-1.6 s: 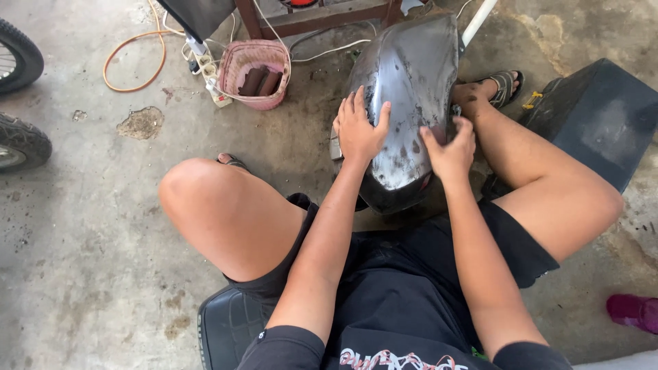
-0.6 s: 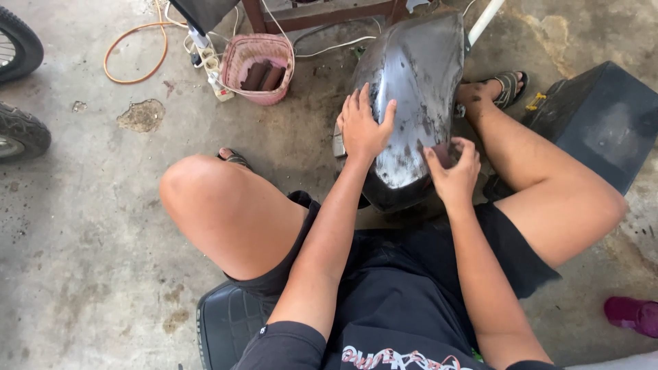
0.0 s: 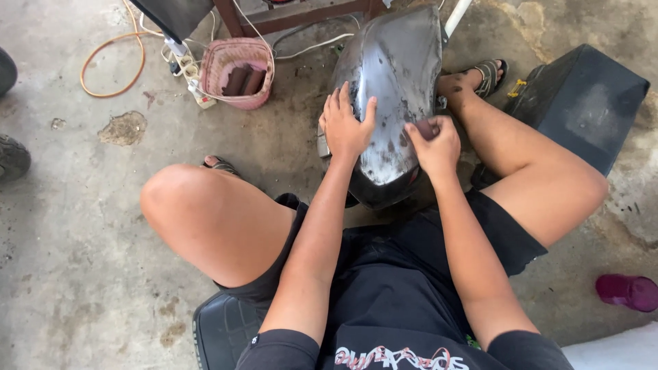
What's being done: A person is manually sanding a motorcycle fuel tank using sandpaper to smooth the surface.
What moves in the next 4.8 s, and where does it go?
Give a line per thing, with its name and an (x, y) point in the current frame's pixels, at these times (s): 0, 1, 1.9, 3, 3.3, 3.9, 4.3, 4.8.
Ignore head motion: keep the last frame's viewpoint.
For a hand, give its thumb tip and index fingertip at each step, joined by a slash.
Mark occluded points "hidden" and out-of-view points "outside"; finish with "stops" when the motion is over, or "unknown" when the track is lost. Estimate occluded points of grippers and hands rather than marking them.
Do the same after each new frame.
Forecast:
reddish-brown sandpaper piece: (425, 129) (419, 149) (416, 143) (419, 159) (418, 150) (417, 143) stops
right hand: (406, 128)/(429, 125) (405, 144)/(428, 145) (408, 128)/(430, 132) (414, 141)/(435, 148) (412, 133)/(433, 141) (410, 126)/(431, 132) (405, 124)/(427, 129) (404, 126)/(427, 131)

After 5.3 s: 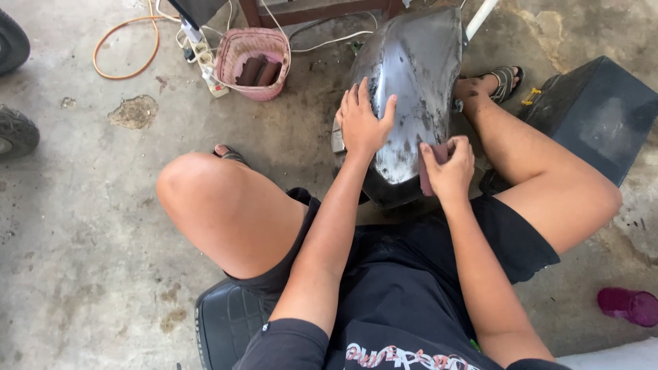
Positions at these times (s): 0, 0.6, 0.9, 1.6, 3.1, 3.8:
reddish-brown sandpaper piece: (433, 160) (430, 124) (422, 104) hidden hidden hidden
left hand: (397, 98)/(365, 81) (395, 98)/(365, 81) (394, 97)/(365, 80) (382, 94)/(364, 80) stops
right hand: (422, 147)/(448, 145) (418, 115)/(444, 112) (409, 96)/(416, 99) (391, 165)/(417, 134) (390, 173)/(419, 136) (393, 177)/(421, 136)

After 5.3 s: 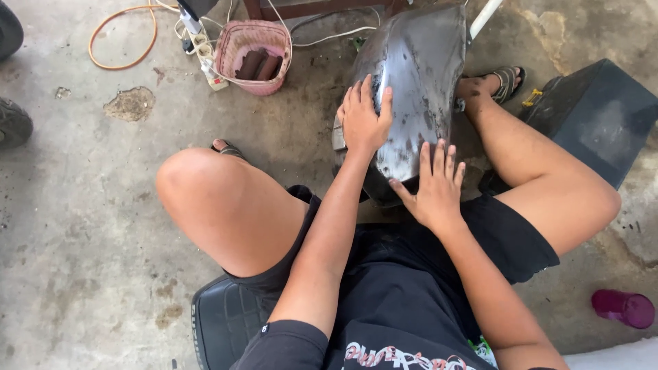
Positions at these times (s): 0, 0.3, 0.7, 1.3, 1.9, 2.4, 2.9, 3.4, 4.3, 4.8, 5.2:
reddish-brown sandpaper piece: hidden hidden hidden hidden hidden (420, 137) hidden hidden hidden hidden (415, 109)
right hand: (390, 183)/(425, 145) (388, 149)/(425, 113) (391, 143)/(425, 109) (393, 173)/(424, 132) (397, 172)/(422, 134) (405, 154)/(418, 118) (411, 130)/(419, 102) (409, 126)/(417, 99) (399, 120)/(411, 92) (402, 107)/(415, 82) (403, 122)/(415, 95)

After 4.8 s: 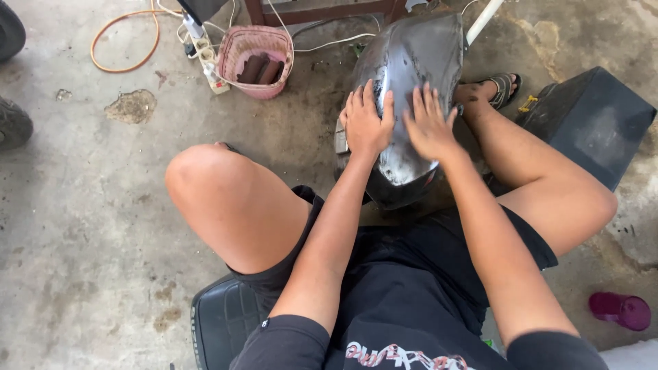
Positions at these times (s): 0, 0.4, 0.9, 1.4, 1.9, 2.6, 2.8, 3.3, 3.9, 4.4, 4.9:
right hand: (402, 111)/(415, 87) (403, 126)/(415, 100) (398, 119)/(413, 93) (398, 117)/(412, 91) (401, 104)/(414, 82) (400, 112)/(416, 85) (399, 119)/(413, 92) (400, 120)/(415, 91) (398, 114)/(417, 85) (396, 123)/(414, 92) (395, 131)/(414, 100)

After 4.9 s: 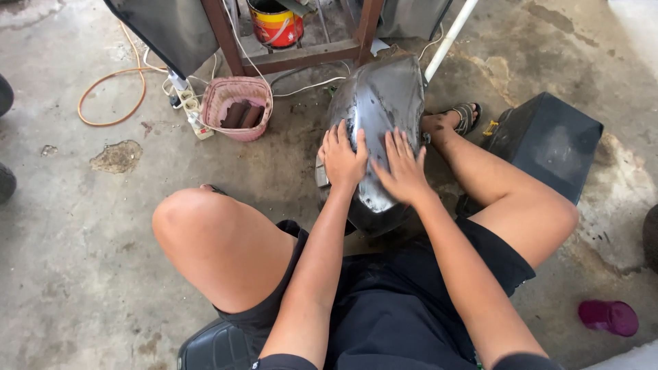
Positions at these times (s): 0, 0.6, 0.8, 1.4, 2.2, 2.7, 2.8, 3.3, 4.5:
reddish-brown sandpaper piece: (391, 148) (396, 160) hidden hidden (394, 152) (394, 148) (393, 151) (393, 151) (389, 127)
right hand: (370, 161)/(385, 132) (380, 180)/(393, 148) (374, 143)/(390, 119) (372, 142)/(389, 118) (378, 174)/(393, 142) (378, 167)/(392, 136) (377, 172)/(393, 141) (376, 172)/(392, 141) (370, 139)/(387, 115)

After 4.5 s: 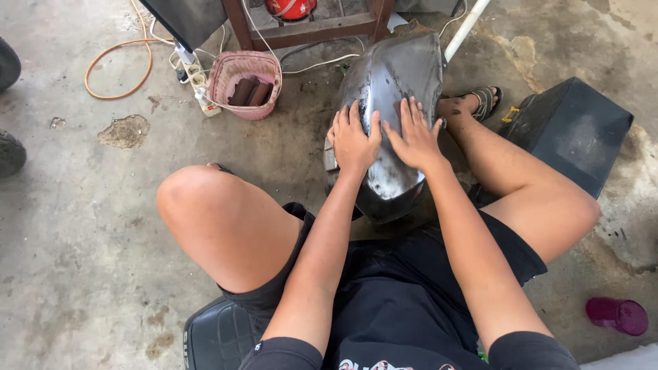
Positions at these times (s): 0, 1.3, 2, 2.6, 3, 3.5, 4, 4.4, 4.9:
reddish-brown sandpaper piece: (403, 111) (405, 127) (405, 121) (405, 117) (409, 139) (408, 143) (409, 145) (406, 132) (402, 117)
right hand: (382, 123)/(401, 98) (385, 144)/(404, 116) (386, 146)/(405, 117) (385, 131)/(406, 105) (389, 161)/(409, 129) (390, 166)/(410, 132) (390, 168)/(411, 135) (387, 152)/(409, 119) (387, 133)/(403, 106)

